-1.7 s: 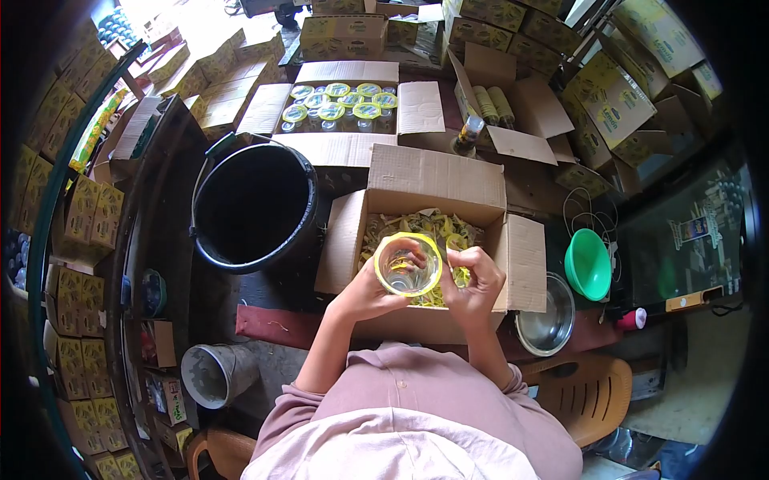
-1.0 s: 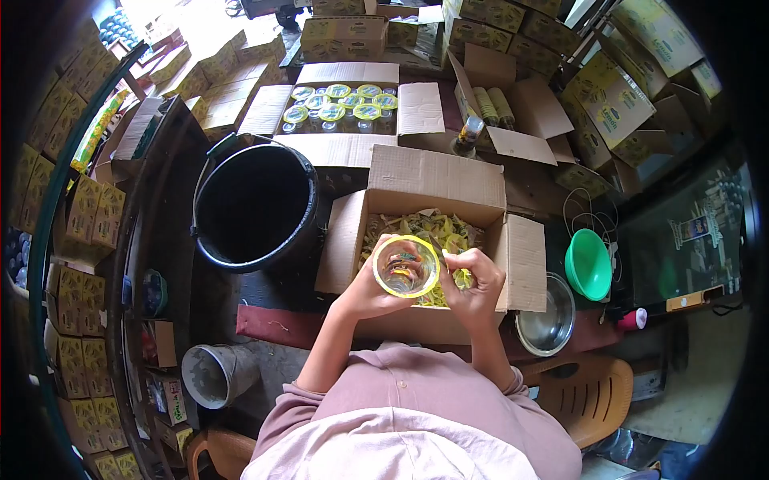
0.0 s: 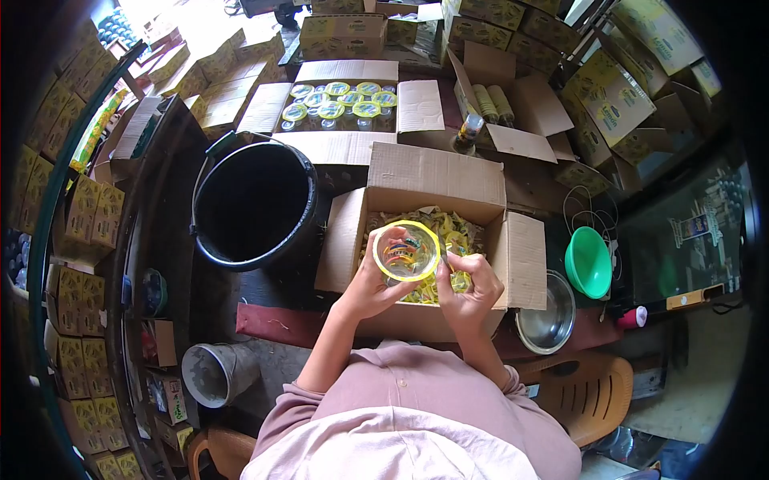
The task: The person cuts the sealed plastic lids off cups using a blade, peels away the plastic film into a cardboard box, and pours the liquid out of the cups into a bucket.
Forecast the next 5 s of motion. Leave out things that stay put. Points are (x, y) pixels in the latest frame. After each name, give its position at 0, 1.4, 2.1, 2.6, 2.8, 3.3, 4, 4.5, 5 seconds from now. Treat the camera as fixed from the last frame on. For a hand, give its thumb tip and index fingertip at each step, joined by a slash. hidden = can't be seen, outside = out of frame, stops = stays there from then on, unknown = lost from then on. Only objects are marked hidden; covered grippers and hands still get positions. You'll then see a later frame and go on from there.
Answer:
flat metal blade: (443, 252) (446, 243) (444, 243) (448, 239) (446, 247) (446, 253) (448, 257) (447, 254) (458, 241)
left hand: (417, 283)/(399, 230) (428, 295)/(419, 242) (423, 295)/(418, 247) (428, 293)/(421, 242) (425, 282)/(414, 229) (429, 282)/(416, 234) (426, 286)/(415, 236) (426, 293)/(423, 244) (424, 283)/(413, 232)

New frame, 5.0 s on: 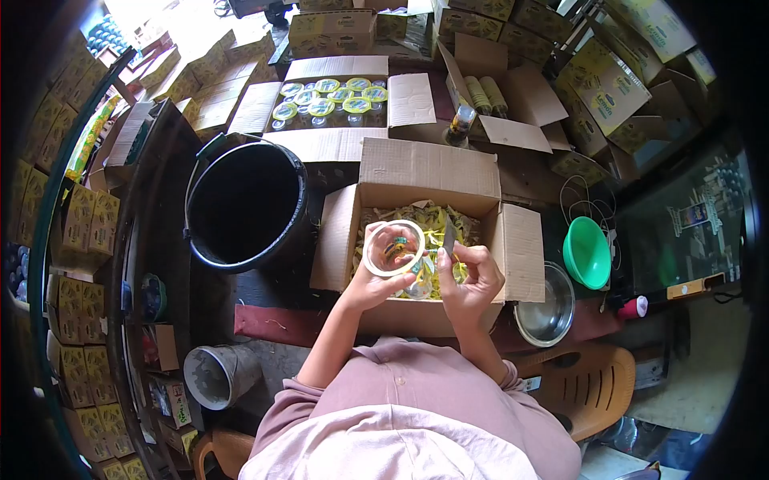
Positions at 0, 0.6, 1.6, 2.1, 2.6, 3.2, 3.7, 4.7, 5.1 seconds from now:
clear plastic cup with yellow rim: (398, 252) (401, 243) (403, 253) (401, 251) (411, 262) (399, 249) (397, 252) (402, 254) (405, 261)
flat metal blade: (449, 235) (437, 241) (439, 239) (437, 249) (444, 236) (435, 252) (433, 246) (438, 244) (446, 229)
right hand: (442, 255)/(451, 251) (433, 256)/(442, 249) (434, 254)/(443, 251) (433, 263)/(441, 258) (442, 259)/(449, 253) (431, 265)/(439, 261) (428, 262)/(437, 257) (435, 260)/(442, 254) (444, 245)/(451, 239)

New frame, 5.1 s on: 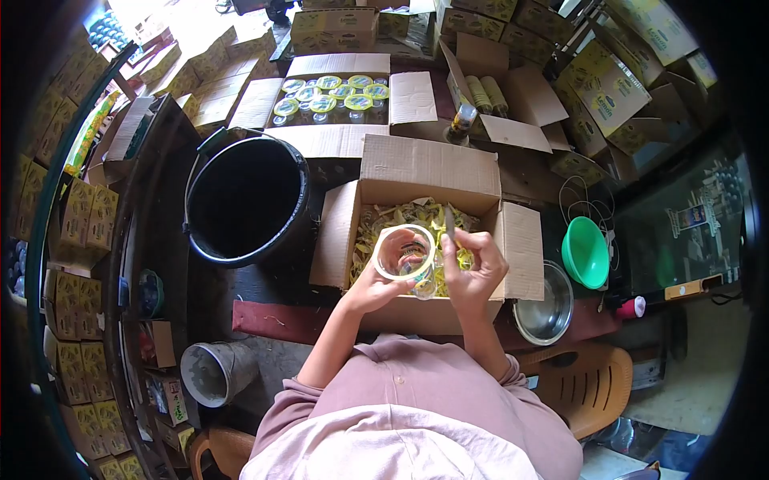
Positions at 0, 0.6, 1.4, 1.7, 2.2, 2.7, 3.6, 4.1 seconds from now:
clear plastic cup with yellow rim: (407, 256) (398, 245) (399, 243) (400, 244) (404, 246) (408, 253) (408, 257) (360, 242)
flat metal blade: (449, 224) (453, 233) (433, 237) (433, 237) (438, 233) (440, 236) (457, 223) (459, 250)
left hand: (416, 283)/(408, 230) (403, 248)/(393, 221) (418, 265)/(397, 226) (418, 267)/(398, 226) (415, 266)/(400, 225) (422, 278)/(408, 231) (409, 279)/(407, 228) (337, 231)/(360, 211)
right hand: (447, 240)/(454, 234) (460, 251)/(475, 205) (433, 250)/(439, 234) (433, 251)/(438, 237) (437, 251)/(445, 239) (442, 253)/(446, 238) (455, 242)/(462, 227) (468, 263)/(462, 246)

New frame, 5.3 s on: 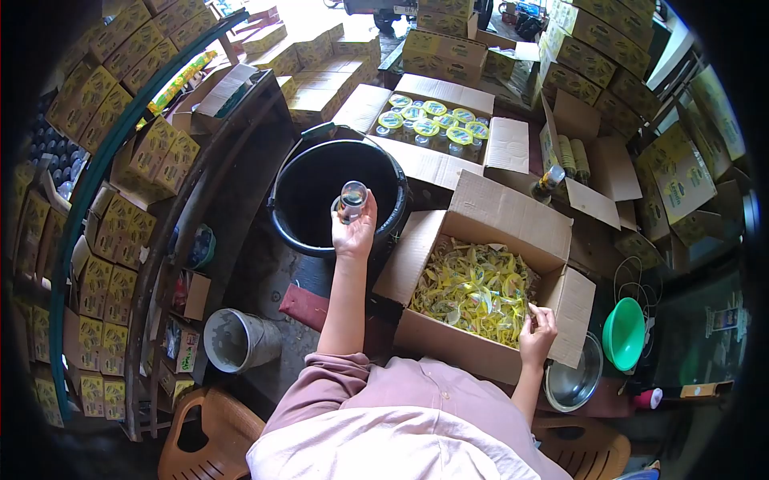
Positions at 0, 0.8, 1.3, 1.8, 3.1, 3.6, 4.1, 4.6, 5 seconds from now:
clear plastic cup with yellow rim: (352, 202) (344, 197) (421, 139) (560, 176) (551, 176) stops
flat metal blade: (529, 312) (539, 317) (545, 311) (559, 300) (540, 283) (552, 290) (506, 273) (400, 257) (361, 209)
sealed cup with yellow lemon lid: (459, 139) (459, 139) (459, 139) (459, 139) (457, 136) (460, 93) (322, 188) (313, 216) (326, 202)
left hand: (333, 205)/(348, 190) (345, 206)/(350, 202) (436, 143)/(427, 124) (568, 176)/(569, 165) (463, 143)/(463, 124) (451, 79)/(434, 63) (331, 193)/(276, 168) (297, 192)/(302, 176) (341, 221)/(315, 180)
right hand: (530, 319)/(530, 306) (539, 320)/(541, 306) (545, 315)/(548, 304) (556, 305)/(561, 293) (540, 287)/(542, 274) (545, 291)/(550, 282) (507, 275)/(515, 261) (400, 256)/(411, 245) (369, 224)/(372, 203)

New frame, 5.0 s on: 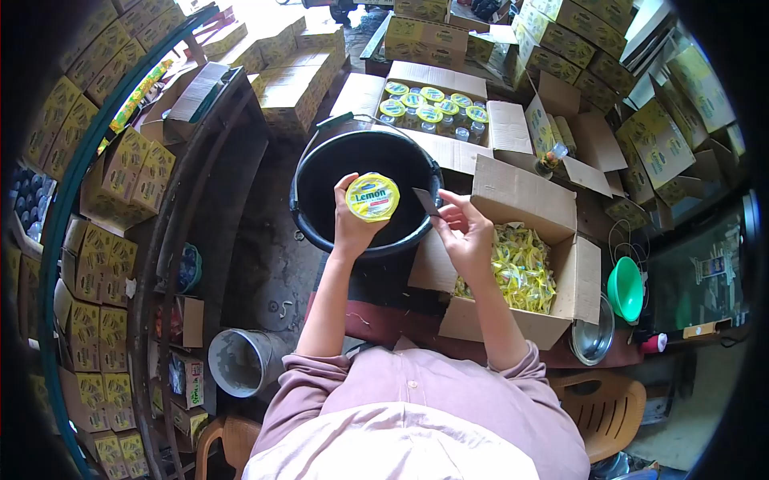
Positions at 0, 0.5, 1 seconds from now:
flat metal blade: (427, 203) (385, 196) (383, 203)
left hand: (389, 217)/(358, 175) (396, 225)/(375, 179) (394, 232)/(379, 182)
right hand: (437, 217)/(439, 195) (405, 200)/(389, 195) (403, 208)/(384, 202)

